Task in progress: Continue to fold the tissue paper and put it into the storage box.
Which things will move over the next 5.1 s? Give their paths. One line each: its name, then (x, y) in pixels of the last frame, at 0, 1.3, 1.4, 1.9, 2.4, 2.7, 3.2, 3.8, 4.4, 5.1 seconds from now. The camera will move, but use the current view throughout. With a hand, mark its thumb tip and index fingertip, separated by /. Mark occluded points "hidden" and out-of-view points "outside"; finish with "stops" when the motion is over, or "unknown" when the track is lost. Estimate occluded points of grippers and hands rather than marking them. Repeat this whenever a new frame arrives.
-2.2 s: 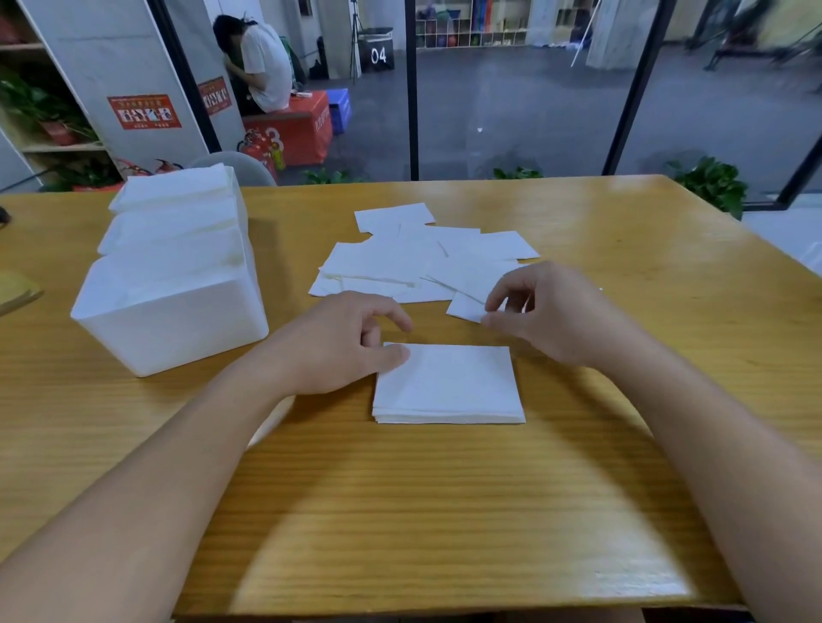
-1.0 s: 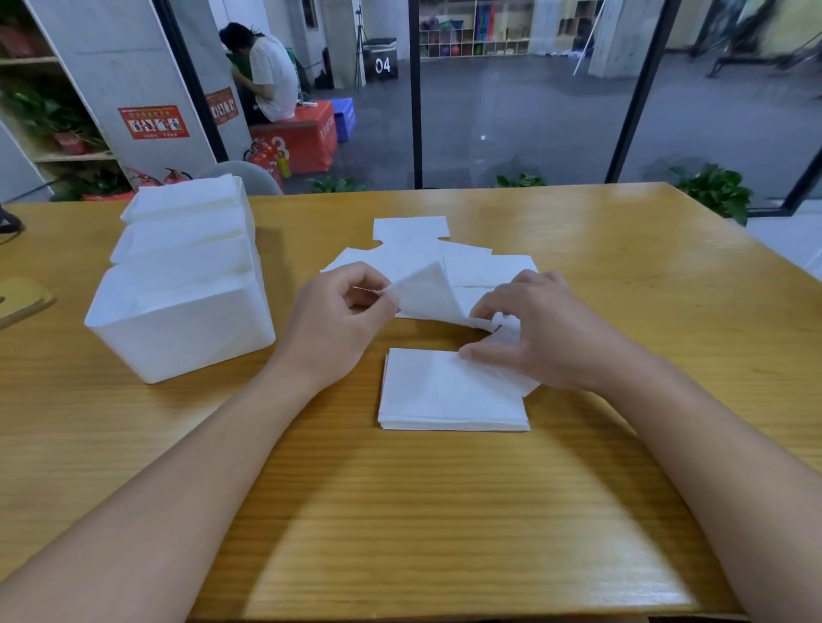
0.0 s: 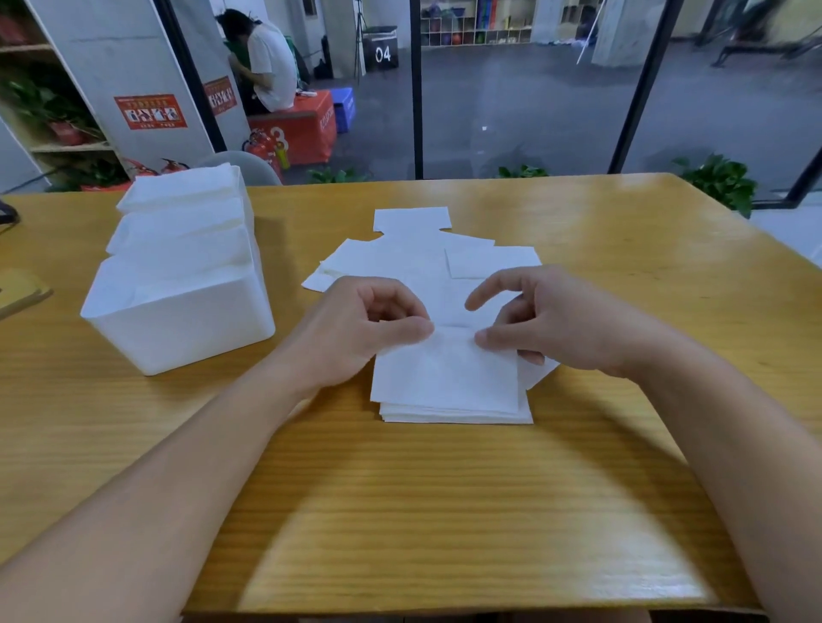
white tissue sheet: (534, 370) (539, 343) (545, 321) (493, 328) (467, 353) (454, 376) (453, 376) (453, 376) hidden hidden
white tissue sheet: (457, 315) (457, 315) (457, 315) (457, 315) (457, 315) (457, 315) (446, 313) (432, 301) (448, 359) (454, 375)
left hand: (431, 326)/(424, 324) (431, 352)/(431, 351) (433, 352)/(433, 349) (417, 282)/(438, 286) (421, 336)/(436, 295) (410, 357)/(436, 319) (409, 322)/(408, 318) (401, 291)/(391, 255) (404, 327)/(412, 313) (408, 324)/(409, 318)
right hand: (480, 336)/(475, 314) (521, 323)/(521, 318) (528, 296)/(532, 298) (478, 300)/(481, 295) (483, 330)/(480, 303) (476, 355)/(476, 328) (465, 314)/(489, 305) (479, 295)/(483, 285) (502, 341)/(483, 319) (490, 326)/(495, 309)

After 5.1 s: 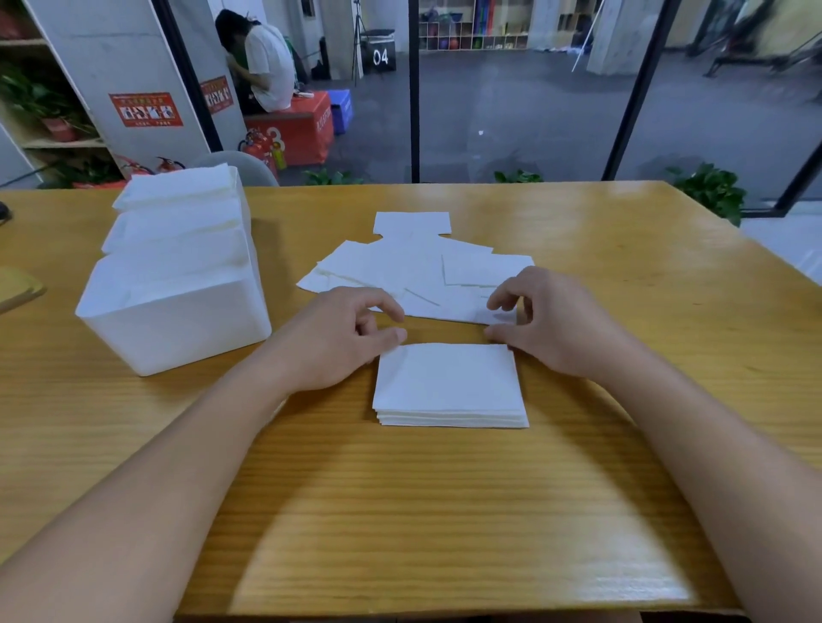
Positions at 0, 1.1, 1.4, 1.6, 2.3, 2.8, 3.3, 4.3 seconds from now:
white tissue sheet: (460, 304) (454, 316) (448, 295) (443, 309) (450, 375) (450, 375) (450, 375) hidden
white tissue sheet: (485, 268) (485, 268) (485, 268) (485, 268) (485, 268) (478, 282) (462, 280) (452, 314)
left hand: (406, 327)/(406, 321) (448, 332)/(442, 326) (397, 294)/(396, 303) (414, 296)/(411, 292) (418, 349)/(426, 328) (416, 326)/(411, 331) (413, 312)/(409, 291) (397, 290)/(408, 276)
right hand: (487, 330)/(491, 313) (462, 301)/(451, 281) (486, 295)/(480, 293) (479, 299)/(473, 298) (485, 357)/(476, 332) (495, 300)/(496, 283) (490, 287)/(489, 292) (496, 266)/(495, 275)

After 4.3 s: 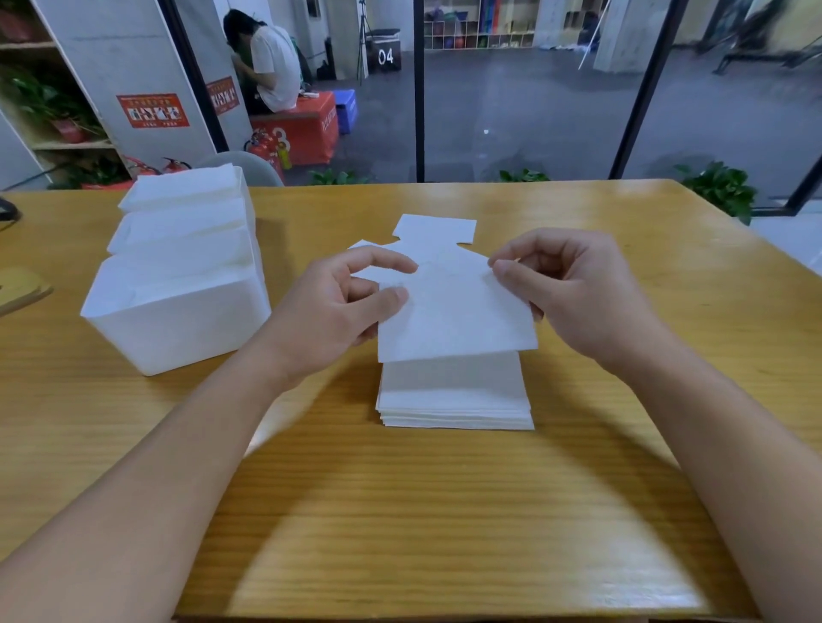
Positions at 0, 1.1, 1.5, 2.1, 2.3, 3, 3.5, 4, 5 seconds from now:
stack of folded white tissues: (455, 397) (455, 397) (455, 397) (455, 397) (455, 397) (455, 397) (461, 387) (437, 343) (403, 360)
white tissue sheet: (456, 315) (455, 377) (455, 377) (455, 377) (455, 377) hidden hidden hidden hidden
white tissue sheet: hidden (476, 272) (500, 272) (475, 271) (474, 299) (456, 372) hidden hidden hidden
left hand: (401, 290)/(412, 276) (414, 326)/(427, 324) (421, 325)/(428, 319) (453, 255)/(448, 281) (449, 278)/(440, 298) (437, 360)/(413, 322) (440, 380)/(400, 286) (417, 359)/(393, 308) (351, 341)/(329, 290)
right hand: (501, 266)/(499, 275) (513, 274)/(510, 281) (517, 263)/(518, 225) (527, 242)/(529, 225) (525, 274)/(519, 267) (487, 367)/(492, 331) (480, 404)/(496, 374) (472, 343)/(478, 307) (460, 365)/(449, 344)

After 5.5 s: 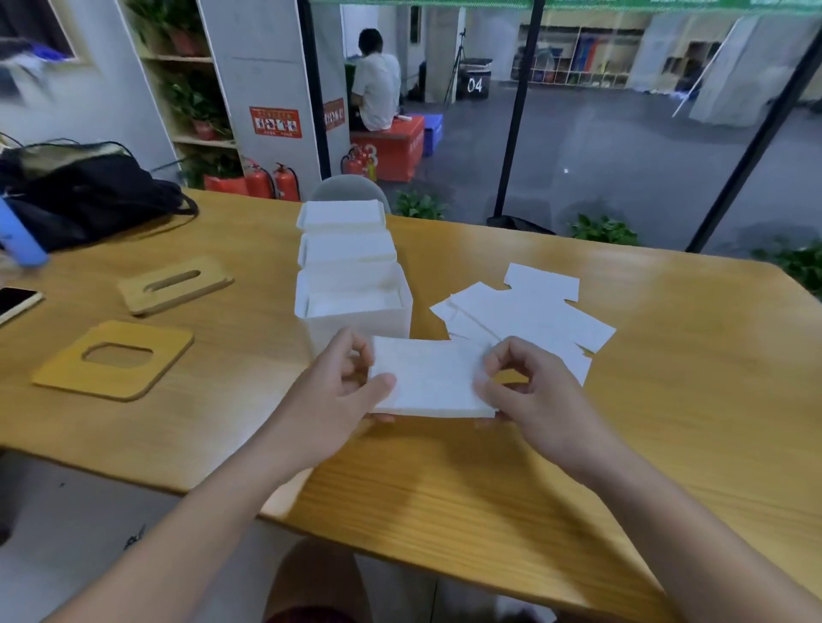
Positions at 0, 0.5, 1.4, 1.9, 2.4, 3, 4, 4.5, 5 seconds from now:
stack of folded white tissues: (433, 378) (353, 274) (368, 299) (354, 300) stops
white tissue sheet: hidden hidden hidden hidden (521, 316) (502, 306) (524, 407) (521, 407) (537, 401)
left hand: (390, 375)/(368, 369) (310, 267)/(315, 260) (346, 280)/(334, 292) (500, 332)/(500, 343) (503, 334)/(505, 327) (503, 332)/(504, 305) (508, 378)/(494, 375) (487, 319)/(470, 295) (483, 319)/(471, 292)
right hand: (483, 383)/(493, 382) (390, 270)/(394, 257) (381, 294)/(385, 276) (516, 350)/(520, 333) (528, 328)/(548, 317) (527, 309)/(525, 307) (546, 390)/(554, 387) (534, 388)/(541, 379) (546, 372)/(555, 374)

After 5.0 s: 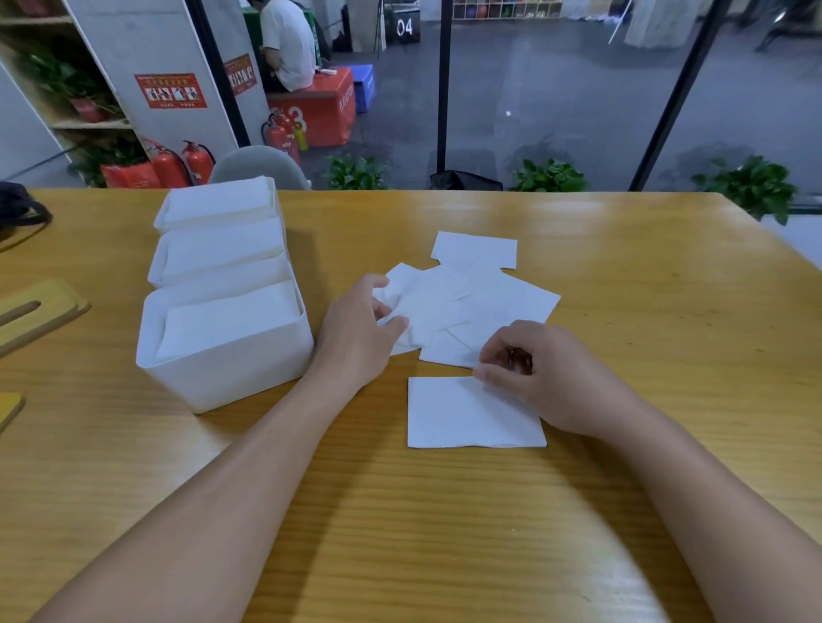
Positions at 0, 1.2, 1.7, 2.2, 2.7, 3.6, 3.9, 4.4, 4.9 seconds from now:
white tissue sheet: (421, 303) (488, 402) (483, 411) (492, 428) stops
white tissue sheet: (483, 322) (483, 322) (483, 322) (483, 322) (496, 326) (482, 325) (474, 349) (484, 354) (497, 395)
left hand: (404, 313)/(387, 280) (445, 366)/(451, 347) (436, 366)/(438, 371) (454, 382)/(447, 384) (441, 365)/(447, 351) (439, 359)/(441, 348) (458, 350)/(461, 315) (452, 322)/(458, 325) (436, 351)/(432, 363)
right hand: (480, 372)/(491, 374) (505, 362)/(509, 343) (508, 391)/(510, 370) (490, 336)/(518, 308) (506, 327)/(521, 333) (511, 335)/(510, 342) (511, 354)/(512, 360) (497, 357)/(496, 339) (526, 347)/(533, 354)

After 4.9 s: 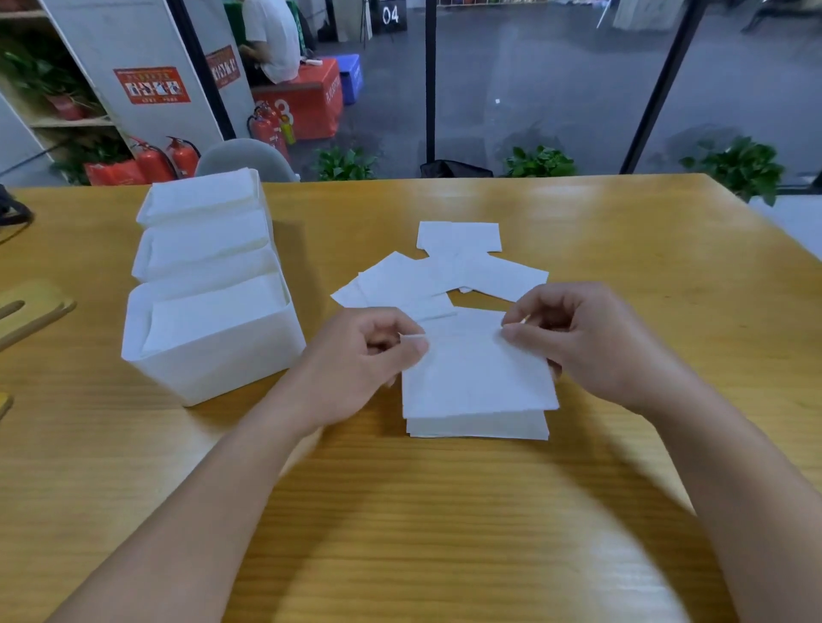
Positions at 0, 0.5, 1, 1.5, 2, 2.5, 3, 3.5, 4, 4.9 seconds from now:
white tissue sheet: (478, 372) (479, 402) (478, 410) (478, 410) (478, 410) hidden hidden hidden hidden hidden
white tissue sheet: (475, 319) (475, 319) (469, 334) (466, 337) (479, 354) (482, 403) (460, 399) (471, 419) stops
white tissue sheet: (411, 279) (411, 279) (411, 279) (411, 279) (411, 279) (411, 279) (429, 289) (450, 304) (452, 314) (465, 354)
left hand: (422, 335)/(418, 347) (433, 362)/(434, 354) (434, 366)/(432, 360) (424, 331)/(419, 291) (423, 325)/(432, 315) (436, 371)/(443, 351) (409, 323)/(412, 307) (425, 348)/(443, 334) (424, 341)/(436, 319) (421, 320)/(429, 317)
right hand: (511, 329)/(517, 334) (507, 372)/(530, 371) (499, 336)/(507, 328) (510, 324)/(498, 310) (521, 324)/(512, 314) (519, 384)/(517, 358) (488, 355)/(500, 340) (479, 315)/(480, 275) (483, 305)/(489, 305) (502, 325)/(495, 316)

